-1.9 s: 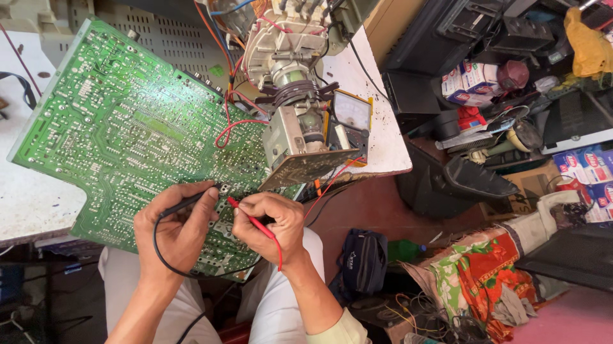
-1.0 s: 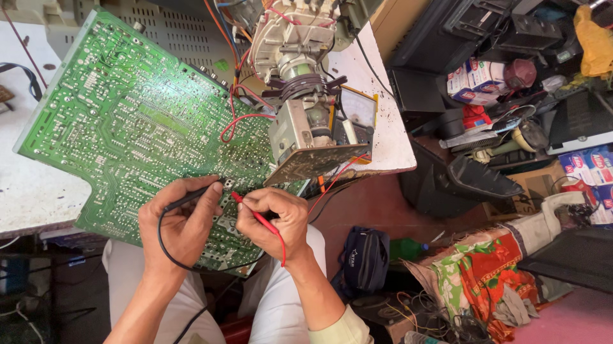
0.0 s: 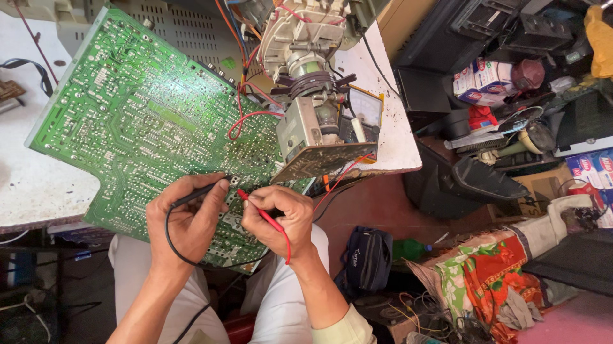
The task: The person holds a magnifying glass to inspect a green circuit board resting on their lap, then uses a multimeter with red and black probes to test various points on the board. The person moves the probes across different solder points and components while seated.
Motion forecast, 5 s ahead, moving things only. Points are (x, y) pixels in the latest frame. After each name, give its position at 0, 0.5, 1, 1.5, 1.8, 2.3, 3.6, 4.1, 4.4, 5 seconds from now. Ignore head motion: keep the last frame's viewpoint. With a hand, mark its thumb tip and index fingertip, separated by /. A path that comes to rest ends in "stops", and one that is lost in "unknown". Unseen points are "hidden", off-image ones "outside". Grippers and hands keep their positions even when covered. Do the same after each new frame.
black multimeter probe: (199, 192) (199, 192) (133, 216) (177, 240) (176, 234) (172, 239) (173, 236) (171, 236) (155, 242) (156, 240)
red multimeter probe: (262, 211) (262, 211) (337, 193) (277, 227) (271, 233) (266, 233) (243, 236) (243, 235) (234, 239) (235, 237)
left hand: (223, 186)/(222, 176) (225, 186)/(224, 177) (164, 205)/(165, 195) (200, 228)/(197, 219) (199, 223)/(196, 215) (193, 226)/(188, 221) (194, 224)/(192, 217) (192, 225)/(191, 217) (180, 227)/(178, 218) (184, 226)/(182, 218)
right hand: (246, 203)/(257, 207) (247, 202)/(257, 204) (346, 199)/(351, 200) (265, 219)/(273, 222) (257, 222)/(266, 224) (254, 224)/(257, 218) (228, 228)/(236, 227) (228, 228)/(235, 227) (214, 234)/(225, 231) (217, 236)/(226, 229)

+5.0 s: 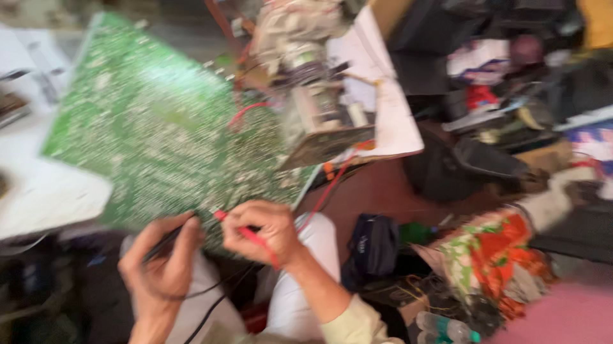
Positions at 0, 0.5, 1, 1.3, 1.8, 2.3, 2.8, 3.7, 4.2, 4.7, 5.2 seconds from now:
black multimeter probe: (168, 239) (189, 232) (189, 231) (189, 232) (192, 234) (186, 235) (178, 235) (188, 240) (187, 264) (189, 262) (191, 259)
red multimeter probe: (244, 231) (257, 226) (257, 225) (258, 224) (261, 220) (250, 223) (240, 224) (281, 218) (297, 209) (262, 230) (254, 229)
left hand: (194, 224)/(191, 216) (207, 218)/(205, 213) (207, 218)/(205, 214) (207, 219)/(205, 214) (210, 219)/(207, 215) (207, 224)/(202, 215) (198, 225)/(192, 216) (208, 227)/(204, 221) (206, 250)/(200, 244) (209, 249)/(205, 243) (213, 249)/(210, 240)
right hand: (227, 231)/(235, 223) (240, 218)/(249, 218) (240, 218)/(249, 218) (241, 217)/(248, 217) (242, 214)/(248, 213) (234, 218)/(239, 217) (223, 222)/(232, 217) (266, 214)/(276, 206) (307, 219)/(291, 206) (258, 232)/(260, 223) (248, 228)/(252, 221)

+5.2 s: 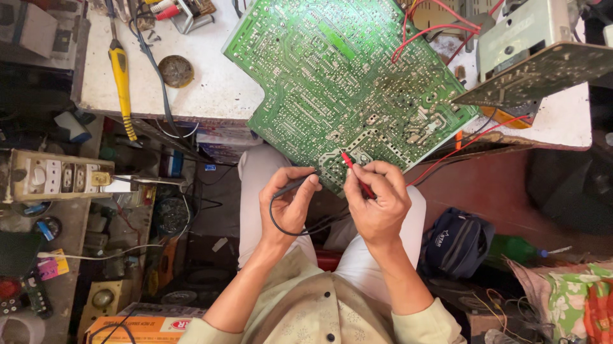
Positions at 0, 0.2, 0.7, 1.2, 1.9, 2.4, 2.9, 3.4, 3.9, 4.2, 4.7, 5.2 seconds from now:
red multimeter probe: (356, 175) (355, 175) (349, 175) (350, 174) (352, 179) (345, 171) (355, 156) (355, 142) (357, 142) (356, 141) (356, 140) (358, 136)
right hand: (351, 172)/(357, 167) (349, 172)/(356, 169) (342, 173)/(350, 172) (344, 172)/(351, 169) (347, 178)/(353, 168) (338, 169)/(344, 163) (351, 159)/(354, 148) (354, 151)/(352, 140) (368, 151)/(354, 139) (369, 149)/(353, 138) (368, 146)/(353, 136) (368, 140)/(358, 131)

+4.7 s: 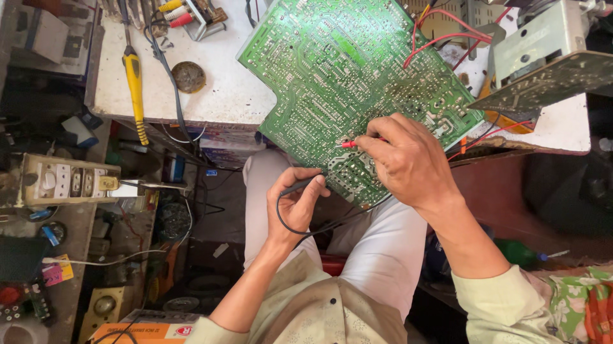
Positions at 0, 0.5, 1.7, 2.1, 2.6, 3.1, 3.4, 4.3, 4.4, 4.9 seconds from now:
black multimeter probe: (301, 183) (299, 182) (308, 163) (312, 165) (304, 168) (298, 165) stops
red multimeter probe: (364, 144) (365, 140) (378, 175) (372, 171) (362, 171) (353, 169) stops
left hand: (320, 180)/(321, 174) (318, 179)/(318, 173) (326, 157)/(325, 149) (330, 159)/(327, 151) (324, 160)/(322, 152) (317, 159)/(314, 150) stops
right hand: (375, 151)/(361, 140) (375, 145)/(366, 135) (368, 164)/(374, 152) (357, 161)/(363, 160) (346, 161)/(350, 161) (337, 163)/(343, 161) stops

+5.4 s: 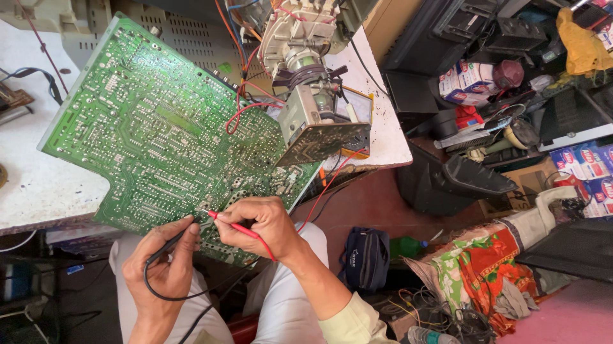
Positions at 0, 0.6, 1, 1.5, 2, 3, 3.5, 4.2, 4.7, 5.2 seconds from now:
red multimeter probe: (237, 226) (237, 227) (236, 227) (236, 227) (237, 227) (237, 227) (236, 227) (236, 227) (250, 227) (283, 218)
right hand: (219, 225)/(224, 222) (219, 226)/(224, 222) (219, 226)/(224, 222) (220, 226)/(225, 222) (220, 226)/(225, 222) (219, 227)/(225, 222) (220, 227)/(225, 223) (220, 227)/(225, 223) (237, 228)/(239, 223) (270, 209)/(275, 204)

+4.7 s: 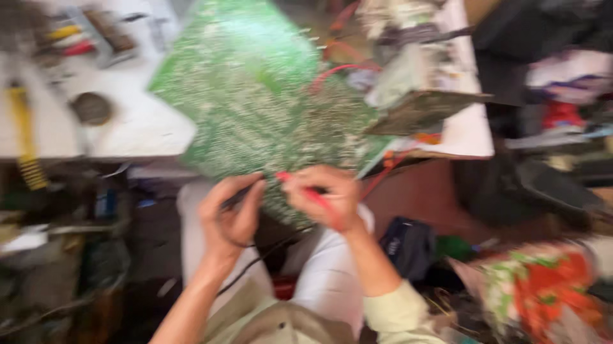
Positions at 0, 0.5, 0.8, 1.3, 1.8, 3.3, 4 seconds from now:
black multimeter probe: (240, 194) (246, 193) (246, 190) (245, 188) (252, 181) (247, 177) (242, 176)
red multimeter probe: (306, 192) (338, 189) (329, 192) (324, 192) (322, 191) (301, 179) (295, 177)
left hand: (260, 184)/(257, 176) (266, 183)/(263, 175) (267, 182)/(264, 172) (264, 181)/(262, 169) (271, 174)/(268, 162) (264, 168)/(261, 159) (262, 167)/(259, 156)
right hand: (293, 191)/(296, 187) (326, 178)/(332, 175) (316, 182)/(323, 181) (310, 181)/(316, 178) (307, 179)/(314, 178) (285, 170)/(291, 169) (278, 172)/(287, 165)

